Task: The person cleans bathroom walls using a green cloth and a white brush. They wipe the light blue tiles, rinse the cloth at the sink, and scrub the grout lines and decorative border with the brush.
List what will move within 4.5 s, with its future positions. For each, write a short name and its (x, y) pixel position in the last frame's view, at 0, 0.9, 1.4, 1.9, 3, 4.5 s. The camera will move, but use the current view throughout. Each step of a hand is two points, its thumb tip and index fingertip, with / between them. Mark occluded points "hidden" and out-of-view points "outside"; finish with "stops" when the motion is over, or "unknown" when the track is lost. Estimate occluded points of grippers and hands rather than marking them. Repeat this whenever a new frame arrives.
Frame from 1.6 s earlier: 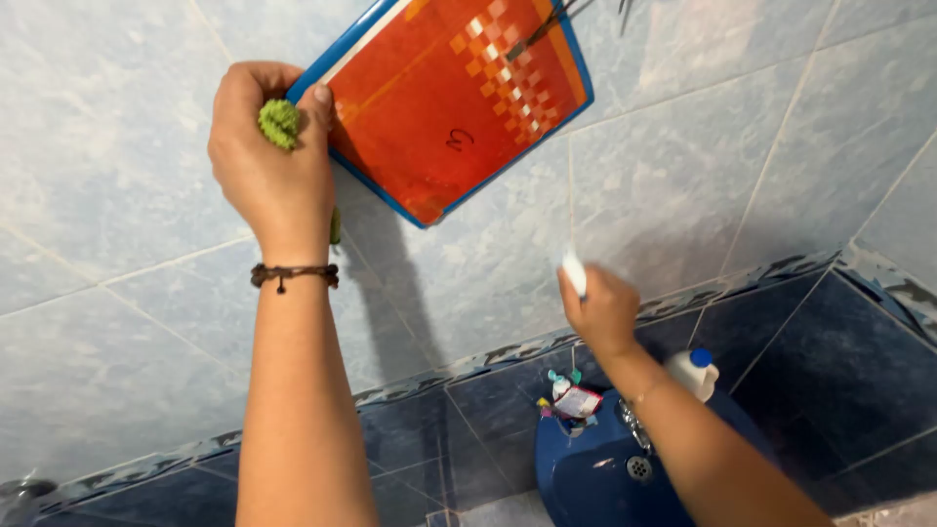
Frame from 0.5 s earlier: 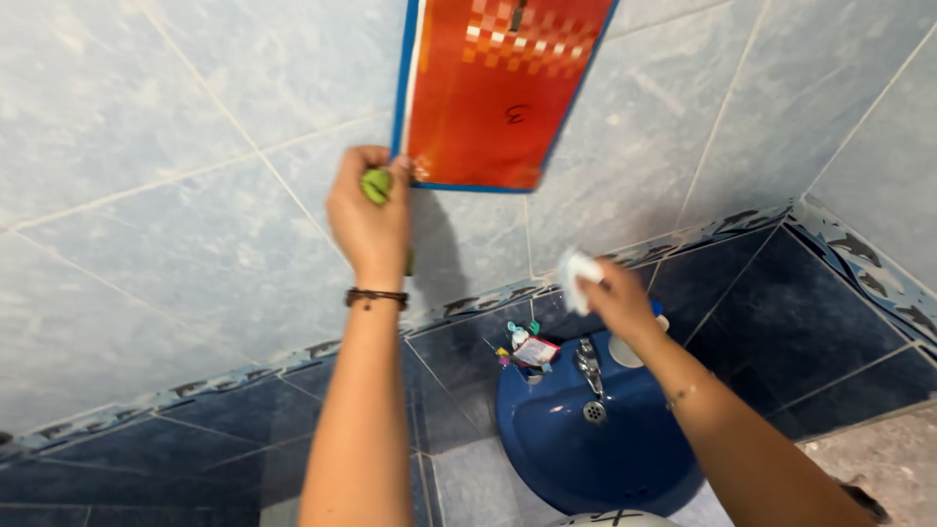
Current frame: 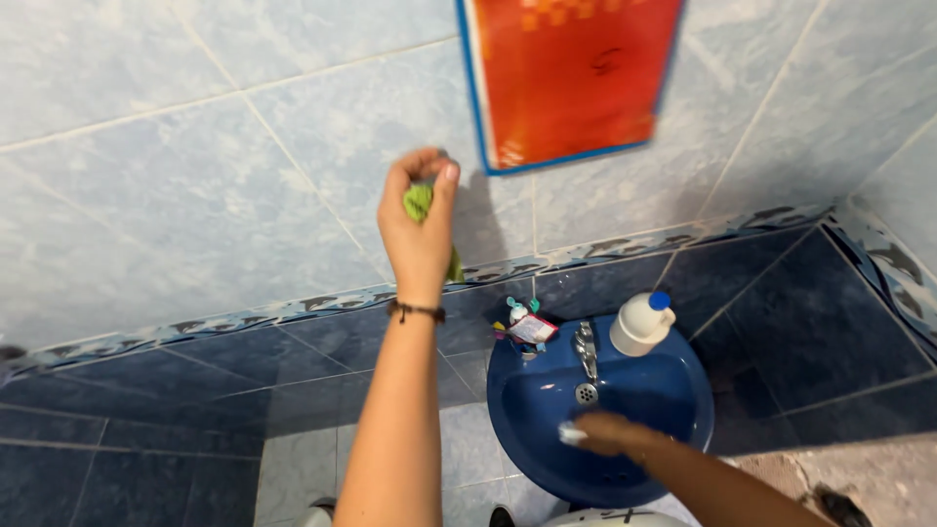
green cloth: (420, 203) (379, 271) (293, 222) hidden outside outside
white scrub brush: (571, 433) outside hidden hidden hidden hidden
left hand: (450, 169)/(437, 157) (224, 136)/(378, 61) (163, 170)/(168, 142) outside outside outside
right hand: (574, 446)/(575, 442) (387, 215)/(379, 176) (307, 77)/(296, 107) unknown

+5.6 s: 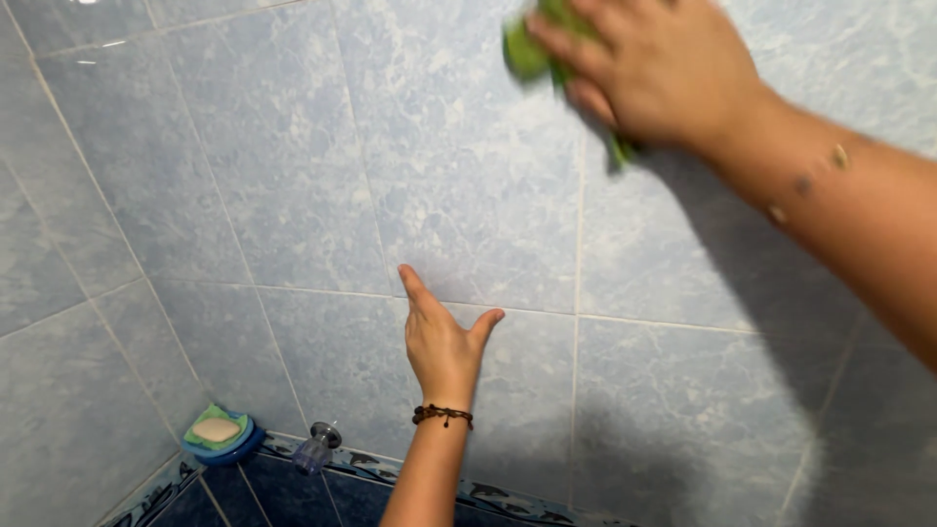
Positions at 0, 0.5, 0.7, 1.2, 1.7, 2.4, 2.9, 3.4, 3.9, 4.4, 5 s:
green cloth: (559, 56) (471, 259) (510, 202) (399, 173) (396, 335) (415, 337) (351, 313) (343, 337) (400, 434) (538, 275) (617, 228)
left hand: (500, 312)/(399, 267) (487, 317)/(384, 279) (483, 324)/(379, 288) (423, 366)/(354, 340) (372, 458)/(332, 428) (366, 484)/(336, 456) (367, 467)/(339, 442) (334, 494)/(306, 472) (366, 484)/(339, 457) (561, 358)/(508, 302) (634, 230)/(579, 184)
right hand: (574, 116)/(537, 57) (482, 305)/(434, 270) (522, 242)/(465, 230) (408, 220)/(391, 161) (407, 398)/(373, 346) (430, 364)/(393, 354) (366, 373)/(325, 329) (355, 365)/(332, 356) (418, 462)/(388, 440) (526, 329)/(505, 283) (890, 246)/(886, 183)

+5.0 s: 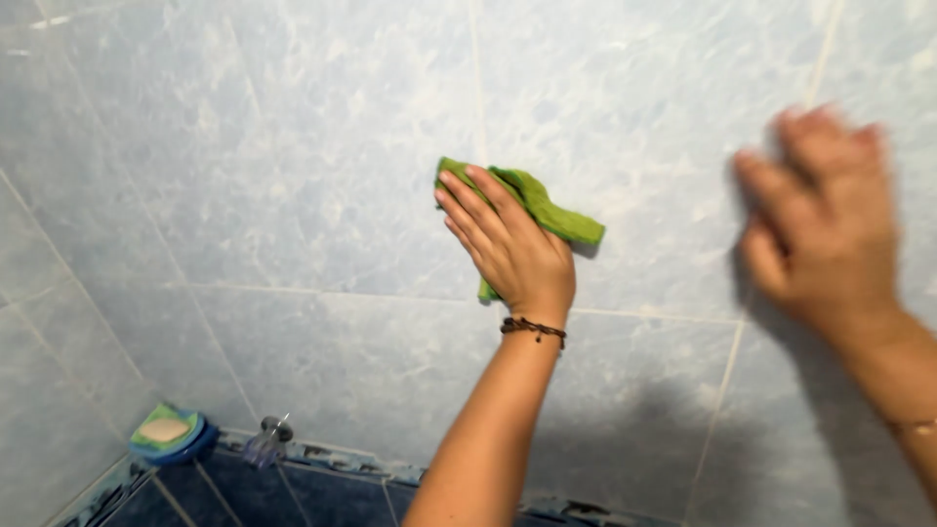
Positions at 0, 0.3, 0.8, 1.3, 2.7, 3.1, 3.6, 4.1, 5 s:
green cloth: (515, 208) (563, 0) (708, 39) outside outside outside outside outside outside
left hand: (535, 209)/(472, 165) (583, 4)/outside (720, 25)/outside outside outside outside outside outside outside
right hand: (752, 216)/(741, 156) (784, 172)/(802, 84) (782, 170)/(793, 101) (809, 172)/(839, 101) outside outside outside outside unknown

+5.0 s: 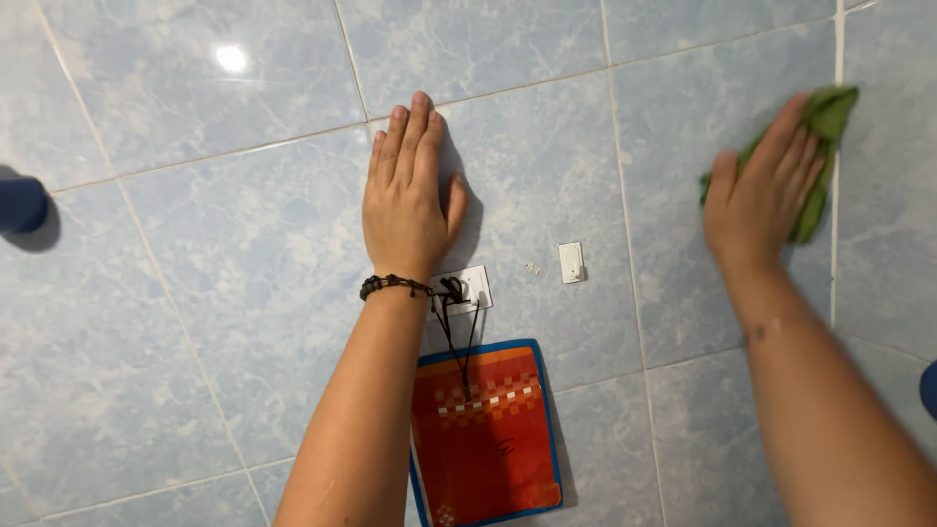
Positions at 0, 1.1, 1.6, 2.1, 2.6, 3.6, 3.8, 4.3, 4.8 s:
green cloth: (783, 164) (697, 249) (655, 305) (645, 275) (654, 267) (785, 177) (803, 269) (783, 383) (851, 275)
left hand: (447, 173)/(434, 112) (555, 228)/(484, 108) (537, 230)/(492, 124) (543, 259)/(495, 147) (564, 267)/(504, 153) (585, 296)/(527, 184) (586, 298)/(524, 186) (690, 311)/(658, 252) (836, 261)/(804, 209)
right hand: (720, 151)/(801, 101) (646, 250)/(674, 193) (598, 323)/(611, 266) (588, 303)/(597, 243) (601, 293)/(608, 235) (708, 175)/(775, 119) (749, 258)/(810, 212) (803, 381)/(813, 323) outside/(875, 263)

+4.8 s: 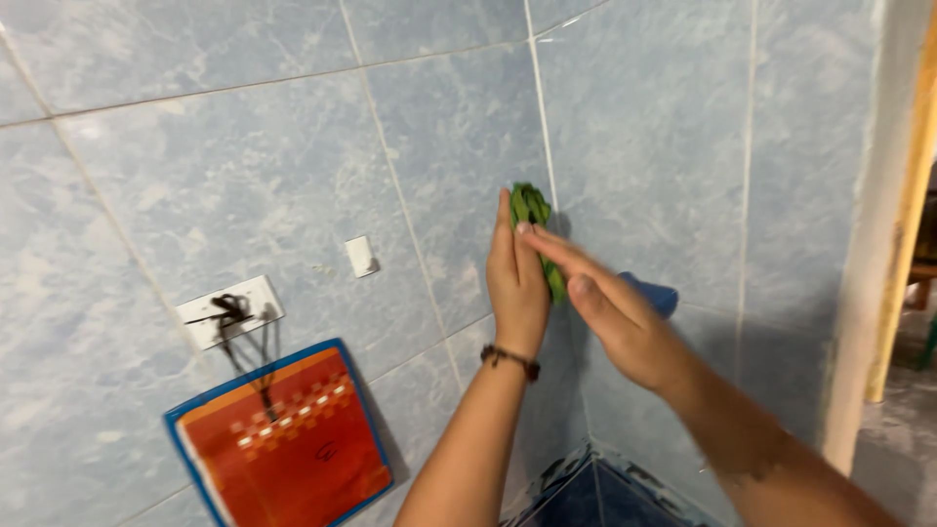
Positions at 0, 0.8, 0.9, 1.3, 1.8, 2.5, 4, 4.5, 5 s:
green cloth: (537, 234) (621, 37) (657, 39) (566, 58) (755, 42) (752, 82) (588, 266) (596, 307) (613, 431)
left hand: (526, 226)/(506, 188) (665, 20)/outside (707, 19)/outside (587, 23)/outside (807, 48)/outside (798, 108)/(821, 25) (614, 276)/(575, 239) (615, 300)/(578, 264) (608, 413)/(583, 380)
right hand: (592, 263)/(539, 225) (723, 34)/outside (723, 30)/outside outside outside outside unknown

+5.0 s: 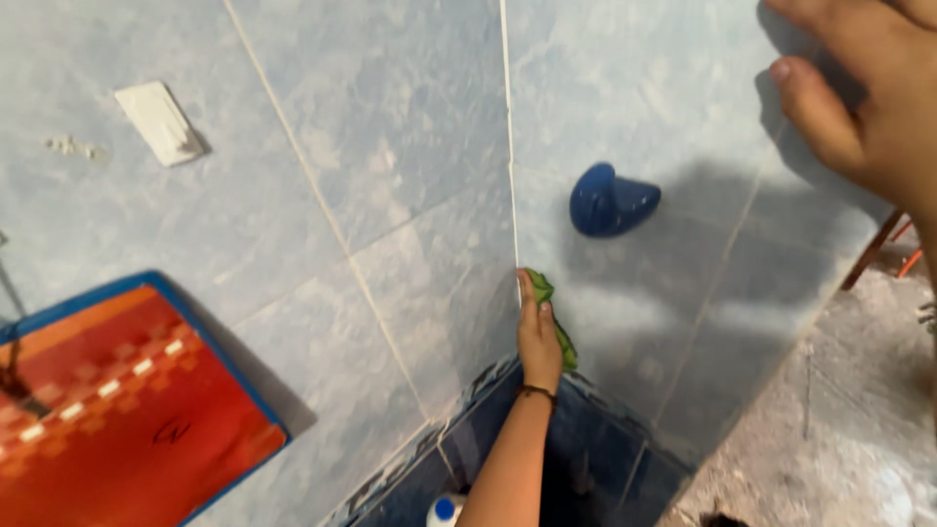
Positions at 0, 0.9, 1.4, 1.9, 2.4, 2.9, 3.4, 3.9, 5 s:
green cloth: (550, 319) outside outside outside outside outside outside outside outside
left hand: (546, 302)/(522, 269) (435, 517)/(452, 493) outside outside outside outside outside outside outside
right hand: (793, 91)/(802, 41) (474, 517)/(473, 486) outside outside outside outside outside outside outside

